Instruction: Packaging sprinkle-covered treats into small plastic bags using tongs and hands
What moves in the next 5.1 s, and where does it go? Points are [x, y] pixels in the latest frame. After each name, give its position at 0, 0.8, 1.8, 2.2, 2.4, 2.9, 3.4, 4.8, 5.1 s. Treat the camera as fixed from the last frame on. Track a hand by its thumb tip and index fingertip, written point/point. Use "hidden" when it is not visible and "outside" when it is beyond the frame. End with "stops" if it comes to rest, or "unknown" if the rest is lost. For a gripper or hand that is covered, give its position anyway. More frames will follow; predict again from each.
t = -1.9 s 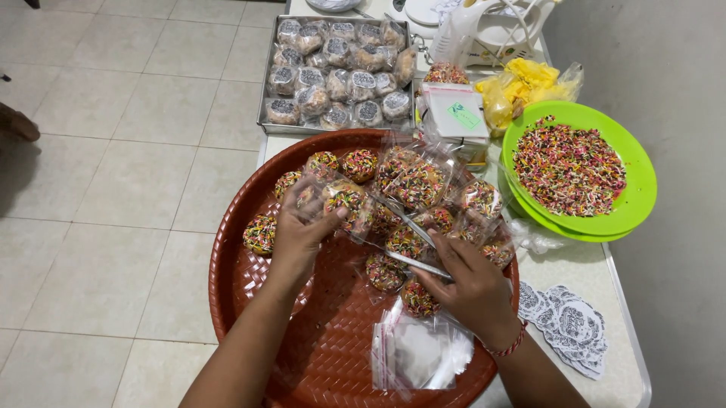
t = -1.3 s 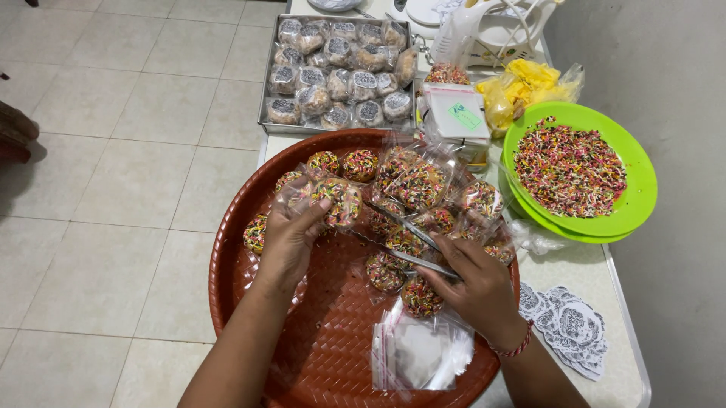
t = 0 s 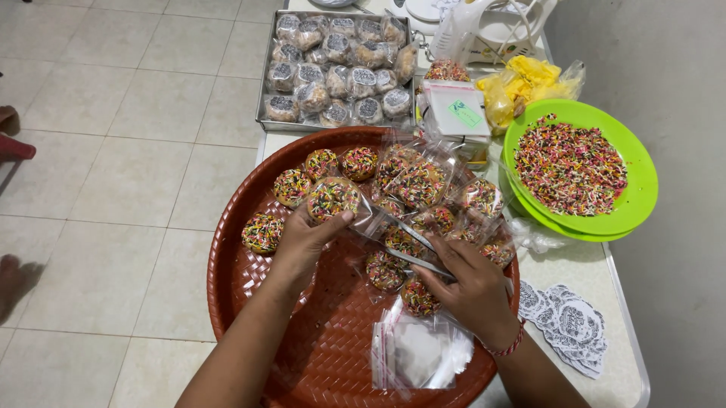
metal tongs: [411, 245] [379, 320] [377, 336] stops
sprinkle-covered treat: [332, 201] [300, 185] [403, 295] [511, 211] [491, 211] stops
clear plastic bag: [344, 207] [312, 189] [393, 287] [509, 209] [493, 208] stops
clear plastic bag: hidden hidden hidden hidden hidden hidden hidden [402, 330] [407, 294]
left hand: [349, 214]/[338, 193] [311, 197]/[300, 195] [389, 300]/[403, 233] [337, 205]/[328, 180] [333, 203]/[325, 180] [333, 203]/[323, 177] [317, 196]/[315, 194] [313, 195]/[316, 200] [376, 275]/[392, 239]
right hand: [416, 266]/[429, 237] [395, 341]/[386, 296] [390, 316]/[397, 253] [503, 217]/[542, 196] [492, 210]/[522, 188] [482, 217]/[536, 175] [442, 306]/[436, 298] [433, 358]/[441, 353] [432, 299]/[444, 309]

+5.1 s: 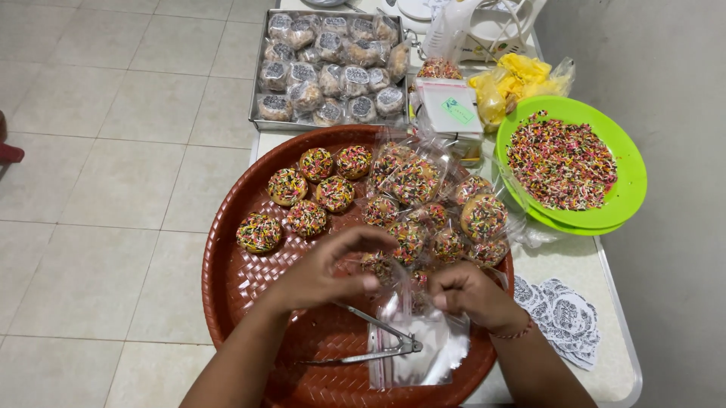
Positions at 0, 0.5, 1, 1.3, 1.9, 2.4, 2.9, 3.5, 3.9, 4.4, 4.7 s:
metal tongs: [372, 341] [372, 341] [372, 341] [372, 341] [372, 341] [372, 341] [372, 341] [372, 341] [372, 341] [372, 341] [352, 335]
clear plastic bag: [406, 297] [400, 259] [399, 268] [391, 276] [387, 300] [390, 277] [378, 269] [381, 275] [380, 237] [319, 214] [241, 192]
left hand: [376, 280]/[391, 243] [386, 272]/[386, 237] [385, 274]/[392, 247] [388, 285]/[402, 252] [387, 308]/[408, 284] [387, 261]/[390, 232] [383, 249]/[395, 232] [387, 255]/[399, 241] [351, 232]/[321, 184] [297, 194]/[296, 175] [203, 186]/[213, 175]
right hand: [432, 301]/[443, 312] [450, 258]/[419, 253] [424, 270]/[435, 249] [410, 281]/[415, 252] [448, 314]/[408, 312] [401, 293]/[401, 285] [386, 264]/[385, 270] [377, 278]/[377, 264] [372, 267]/[368, 220] [360, 284]/[352, 250] [358, 362]/[368, 312]

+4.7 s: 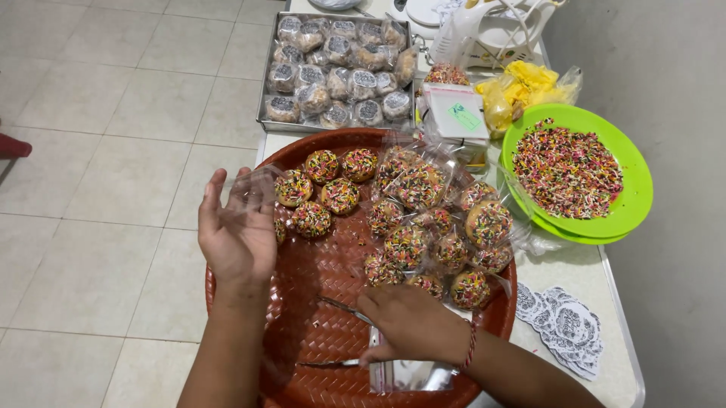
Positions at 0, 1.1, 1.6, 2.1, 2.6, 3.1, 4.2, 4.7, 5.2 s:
metal tongs: [357, 338] [357, 250] [345, 247] [375, 259] [408, 272] [409, 267] [393, 253] [394, 250] [385, 243]
sprinkle-covered treat: [312, 219] [312, 219] [311, 224] [327, 235] [353, 246] [353, 237] [347, 217] [334, 207] [336, 209]
clear plastic bag: [250, 193] [251, 197] [251, 200] [273, 202] [302, 221] [331, 226] [337, 215] [320, 198] [325, 202]
left hand: [212, 186]/[222, 175] [208, 197]/[218, 179] [211, 197]/[223, 179] [229, 190]/[239, 176] [284, 197]/[287, 175] [315, 211]/[309, 181] [344, 222]/[303, 179] [320, 206]/[291, 175] [327, 209]/[303, 177]
right hand: [361, 364]/[371, 315] [375, 281]/[378, 240] [357, 276]/[366, 242] [397, 285]/[396, 244] [431, 303]/[425, 261] [429, 298]/[424, 257] [405, 289]/[415, 250] [420, 280]/[414, 253] [423, 278]/[411, 257]

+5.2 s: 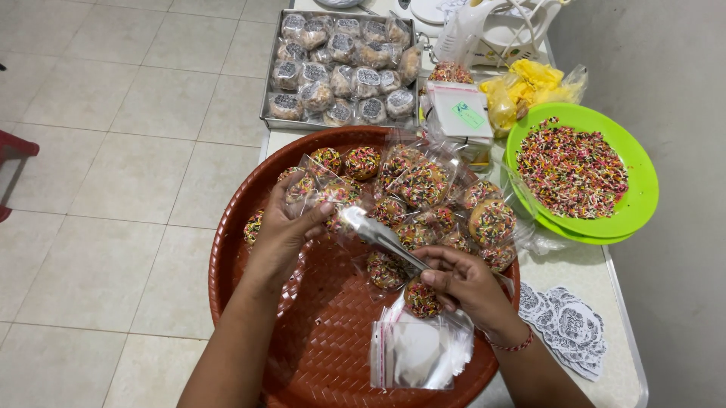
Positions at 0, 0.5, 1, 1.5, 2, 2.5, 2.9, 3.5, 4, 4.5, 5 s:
metal tongs: [386, 240] [389, 247] [392, 249] [406, 239] [406, 242] [400, 244] [377, 297] [370, 333] [388, 336] stops
sprinkle-covered treat: [337, 205] [339, 208] [337, 208] [330, 204] [335, 216] [334, 221] [290, 187] [349, 201] [458, 188] stops
clear plastic bag: [327, 198] [332, 204] [339, 210] [334, 207] [343, 218] [343, 222] [295, 184] [353, 205] [456, 186] stops
left hand: [328, 206]/[305, 173] [335, 217]/[302, 175] [344, 224]/[325, 184] [326, 209]/[323, 193] [340, 217]/[337, 197] [342, 226]/[338, 201] [283, 183]/[278, 176] [346, 224]/[340, 201] [454, 197]/[443, 178] [448, 184]/[431, 160] [321, 216]/[317, 216]
right hand: [423, 275]/[412, 254] [421, 277]/[412, 257] [421, 276]/[411, 256] [435, 272]/[426, 250] [430, 273]/[424, 249] [426, 274]/[421, 252] [394, 325]/[392, 280] [376, 358]/[376, 300] [373, 328]/[379, 310] [384, 320]/[383, 310] [441, 358]/[444, 349]

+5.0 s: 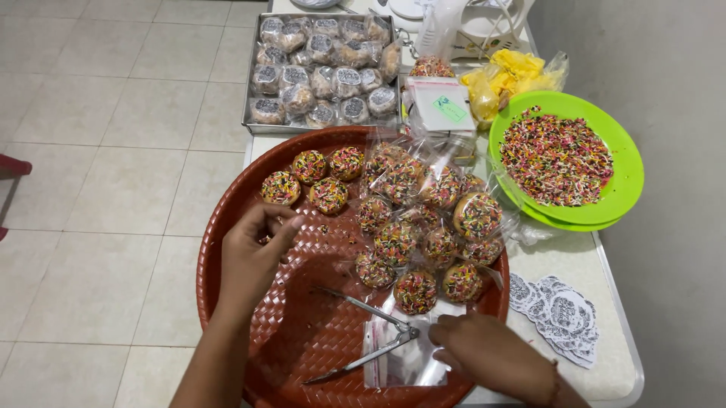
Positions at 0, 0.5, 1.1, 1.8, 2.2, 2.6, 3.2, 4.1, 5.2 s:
metal tongs: [372, 334] [372, 334] [372, 334] [372, 334] [356, 336] [336, 295] [272, 244] [365, 269] [372, 274]
sprinkle-covered treat: [239, 237] [239, 237] [239, 237] [239, 237] [239, 237] [239, 237] [247, 240] [322, 246] [316, 296]
clear plastic bag: hidden [407, 341] [379, 306] [309, 213] [233, 194] [202, 197] [189, 206] [252, 205] [271, 215]
left hand: [300, 220]/[296, 220] [294, 224]/[297, 224] [337, 256]/[344, 232] [311, 216]/[299, 198] [239, 192]/[217, 188] [203, 192]/[179, 196] [189, 193]/[157, 203] [262, 202]/[227, 195] [280, 209]/[272, 207]
right hand: [432, 355]/[436, 345] [427, 354]/[435, 347] [421, 297]/[415, 293] [366, 313]/[368, 293] [385, 369]/[366, 313] [347, 322]/[351, 261] [304, 265]/[303, 232] [381, 298]/[386, 252] [388, 293]/[384, 263]

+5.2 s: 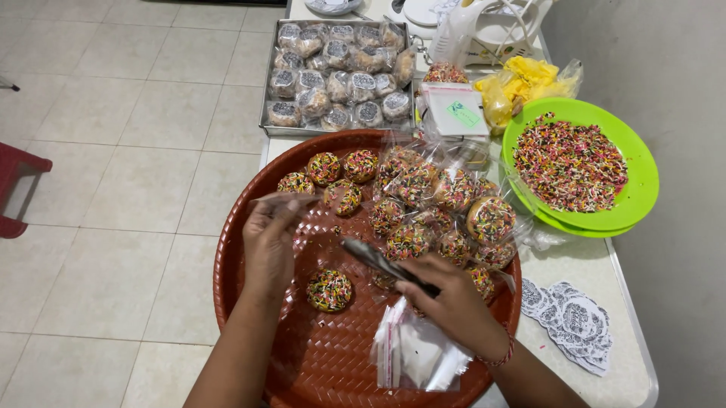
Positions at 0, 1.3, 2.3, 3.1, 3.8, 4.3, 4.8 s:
metal tongs: [388, 266] [396, 252] [384, 254] [380, 262] [364, 299] [398, 256] [394, 264]
sprinkle-covered treat: [329, 290] [329, 290] [329, 290] [329, 290] [324, 290] [353, 229] [350, 238]
clear plastic bag: [289, 210] [355, 224] [365, 244] [293, 213] [279, 211] [290, 209] [303, 219]
left hand: [298, 205]/[291, 202] [333, 218]/[343, 207] [360, 267]/[354, 193] [280, 198]/[260, 170] [257, 199]/[251, 176] [261, 199]/[263, 179] [279, 203]/[278, 182]
right hand: [400, 289]/[396, 260] [407, 270]/[411, 247] [394, 289]/[399, 252] [390, 297]/[401, 254] [381, 324]/[383, 287] [405, 287]/[414, 248] [404, 293]/[416, 255]

